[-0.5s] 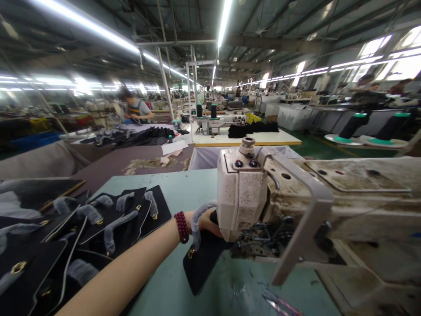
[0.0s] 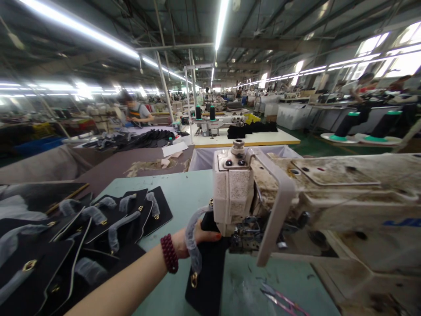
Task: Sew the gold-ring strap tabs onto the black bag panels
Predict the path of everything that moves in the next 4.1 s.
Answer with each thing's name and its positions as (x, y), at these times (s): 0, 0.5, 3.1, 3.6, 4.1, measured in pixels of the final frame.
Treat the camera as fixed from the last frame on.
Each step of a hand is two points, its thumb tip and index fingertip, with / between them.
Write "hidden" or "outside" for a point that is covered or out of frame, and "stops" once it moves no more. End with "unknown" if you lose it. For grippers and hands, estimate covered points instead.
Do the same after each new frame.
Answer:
black bag panel with wrapped handle and gold rings: (208, 255) (214, 261) (216, 255) (225, 273) (222, 266)
left hand: (222, 241)/(229, 227) (224, 249)/(229, 240) (223, 241)/(226, 228) unknown

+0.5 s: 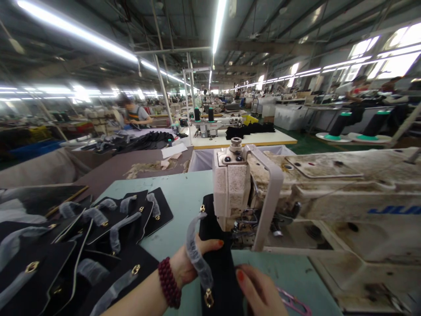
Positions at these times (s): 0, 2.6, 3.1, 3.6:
black bag panel with wrapped handle and gold rings: (216, 256) (218, 250) (226, 269) (224, 262)
left hand: (225, 244)/(230, 236) (224, 236)/(226, 225) unknown

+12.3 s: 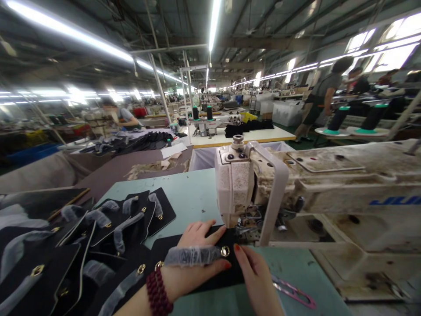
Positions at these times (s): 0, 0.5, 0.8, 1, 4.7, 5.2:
black bag panel with wrapped handle and gold rings: (196, 260) (197, 251) (197, 247) (199, 244) (196, 264) (196, 269)
right hand: (234, 246)/(231, 261) (237, 253)/(234, 274) (236, 248)/(233, 269) (235, 242)/(231, 261) unknown

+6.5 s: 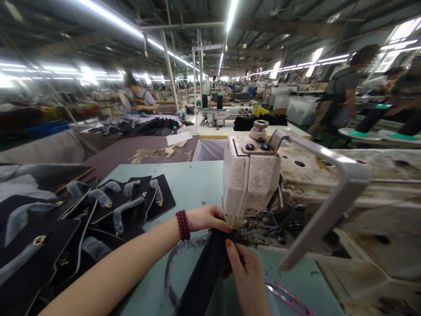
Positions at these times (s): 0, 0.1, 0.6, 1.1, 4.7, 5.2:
black bag panel with wrapped handle and gold rings: (204, 274) (206, 275) (209, 280) (225, 282) (185, 259) (185, 259)
black bag panel with wrapped handle and gold rings: (112, 263) (112, 263) (112, 263) (112, 263) (67, 308) outside
left hand: (232, 235)/(233, 231) (233, 234)/(235, 231) (233, 234)/(235, 232) (234, 236)/(234, 244) (100, 298)/(93, 313) outside/(163, 299)
right hand: (228, 242)/(227, 268) (228, 242)/(227, 267) (226, 246)/(227, 267) (234, 250)/(229, 263) unknown

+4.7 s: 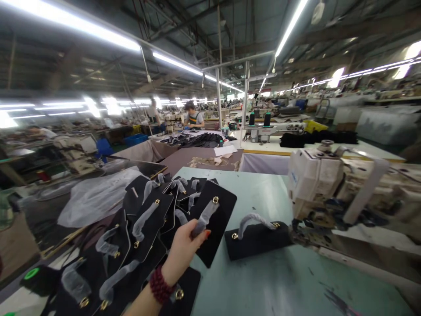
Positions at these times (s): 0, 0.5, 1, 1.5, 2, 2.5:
black bag panel with wrapped handle and gold rings: (208, 221) (263, 260) (269, 219) (271, 209) (274, 207) (272, 204)
left hand: (209, 231)/(204, 239) (235, 261)/(238, 254) (268, 214)/(267, 213) (272, 203)/(271, 205) (279, 216)/(282, 211) (276, 215)/(278, 209)

